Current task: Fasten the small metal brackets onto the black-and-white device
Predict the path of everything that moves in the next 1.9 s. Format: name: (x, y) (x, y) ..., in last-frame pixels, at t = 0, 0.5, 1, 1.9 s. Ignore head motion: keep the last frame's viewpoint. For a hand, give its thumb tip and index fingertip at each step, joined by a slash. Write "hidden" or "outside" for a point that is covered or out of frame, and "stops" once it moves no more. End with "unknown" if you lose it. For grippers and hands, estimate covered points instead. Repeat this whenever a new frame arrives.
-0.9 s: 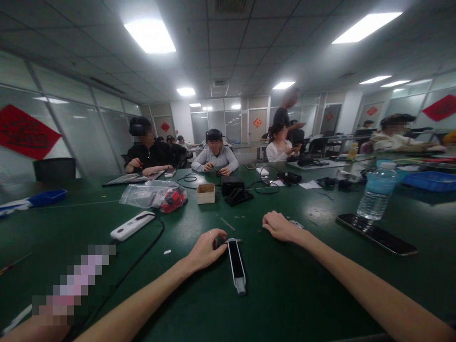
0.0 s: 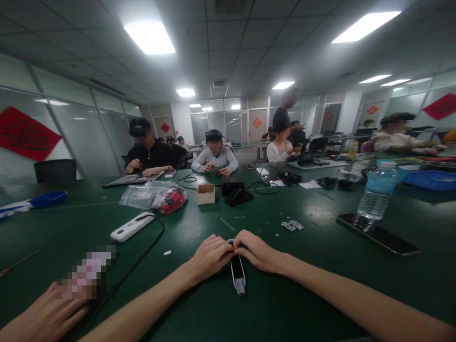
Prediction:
left hand: (232, 252)/(232, 253) (217, 244)/(217, 247) (222, 246)/(220, 247) (222, 245)/(223, 243)
right hand: (237, 250)/(236, 252) (241, 245)/(239, 242) stops

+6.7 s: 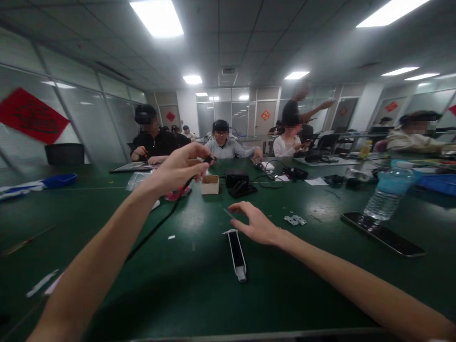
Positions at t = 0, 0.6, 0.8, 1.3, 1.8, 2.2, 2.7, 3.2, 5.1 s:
black cable with yellow tag: (155, 229) (173, 223) (192, 223) (180, 242) (151, 272) (133, 253) (142, 256) (145, 279) hidden
left hand: (210, 168)/(212, 158) (171, 59)/(153, 47) (133, 64)/(116, 47) (194, 244)/(179, 235) (173, 177)/(165, 189) (158, 168)/(149, 170) (167, 180)/(161, 184) (183, 207)/(178, 207) unknown
right hand: (232, 222)/(229, 210) (163, 286)/(159, 292) (181, 269)/(178, 274) (213, 178)/(215, 181) (192, 194)/(189, 202) (181, 224)/(179, 229) (200, 232)/(198, 236) (205, 240)/(205, 244) (239, 246)/(235, 247)

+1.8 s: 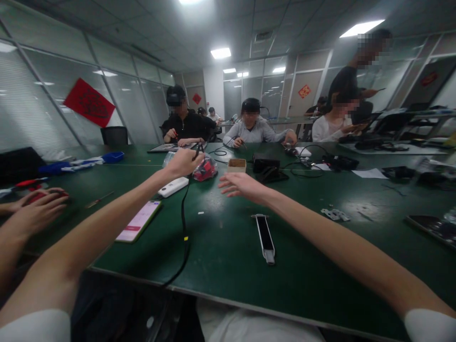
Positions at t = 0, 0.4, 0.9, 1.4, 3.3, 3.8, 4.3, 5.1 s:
black cable with yellow tag: (185, 237) (170, 220) (177, 223) (179, 242) hidden (222, 253) stops
left hand: (205, 155)/(196, 167) (191, 145)/(182, 148) (198, 159)/(191, 162) (211, 186)/(206, 185) unknown
right hand: (223, 173)/(219, 181) (214, 200)/(211, 204) (232, 210)/(229, 214) (237, 218)/(235, 222) (272, 229)/(266, 230) (273, 230)/(268, 231) (289, 202)/(285, 204) (320, 219)/(317, 217)

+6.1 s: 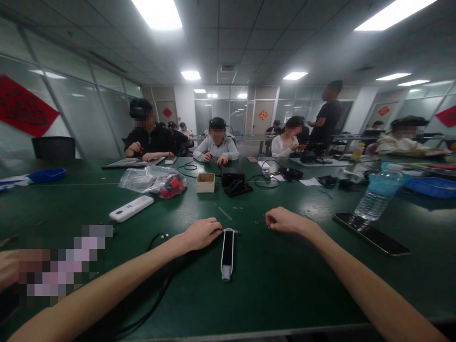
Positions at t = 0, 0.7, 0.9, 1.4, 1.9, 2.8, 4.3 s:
black-and-white device: (227, 253) (227, 253) (227, 253) (239, 253) (237, 254) (241, 256) (241, 258)
left hand: (221, 232)/(222, 232) (223, 232)/(222, 235) (223, 232)/(221, 235) (227, 233)/(224, 230) (232, 234)/(229, 232) (230, 238)/(225, 241) (225, 238)/(224, 241)
right hand: (273, 227)/(270, 228) (292, 217)/(287, 210) (297, 218)/(290, 211) (291, 219)/(291, 219) (290, 218)/(289, 220) (253, 238)/(251, 238) (245, 235)/(245, 233)

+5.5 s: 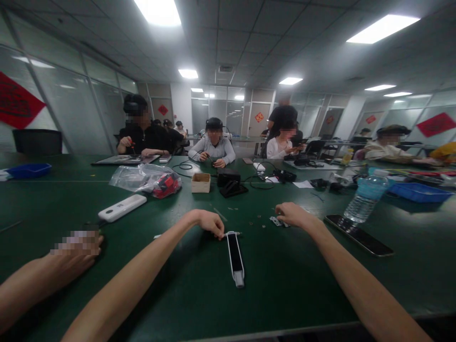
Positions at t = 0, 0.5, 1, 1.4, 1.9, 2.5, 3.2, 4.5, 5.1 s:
small metal bracket: (283, 221) (284, 220) (242, 230) (241, 233) (239, 234) (242, 236) stops
small metal bracket: (275, 220) (275, 220) (275, 220) (275, 220) (275, 220) (275, 220) hidden (232, 231) (214, 237)
left hand: (222, 241)/(219, 242) (222, 240)/(219, 242) (221, 239)/(219, 243) (221, 240)/(219, 243) (221, 240)/(219, 243) (228, 231)/(227, 234) (224, 240)/(220, 243) (233, 229)/(234, 223) (219, 234)/(221, 233)
right hand: (279, 218)/(277, 216) (287, 218)/(285, 219) (244, 233)/(240, 233) (242, 235)/(239, 235) (239, 237)/(237, 237) (241, 238)/(237, 238) (264, 216)/(265, 213) (236, 227)/(238, 232) (240, 234)/(239, 236)

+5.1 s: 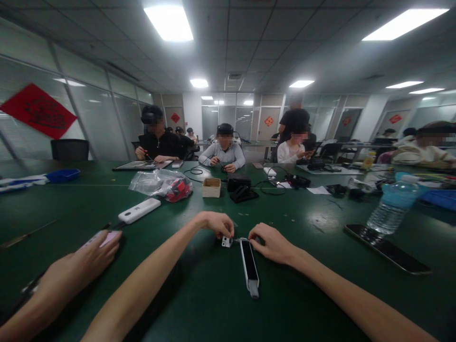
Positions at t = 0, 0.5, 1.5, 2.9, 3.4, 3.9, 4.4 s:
left hand: (230, 239)/(232, 238) (232, 240)/(234, 237) (231, 241)/(231, 241) (231, 247)/(229, 247) (232, 247)/(229, 247) (230, 241)/(230, 242) (240, 235)/(240, 233)
right hand: (252, 240)/(251, 242) (251, 243)/(251, 243) (273, 218)/(272, 220) (257, 242)/(253, 241) (256, 241)/(252, 235) (275, 221)/(273, 220) (264, 223)/(264, 224)

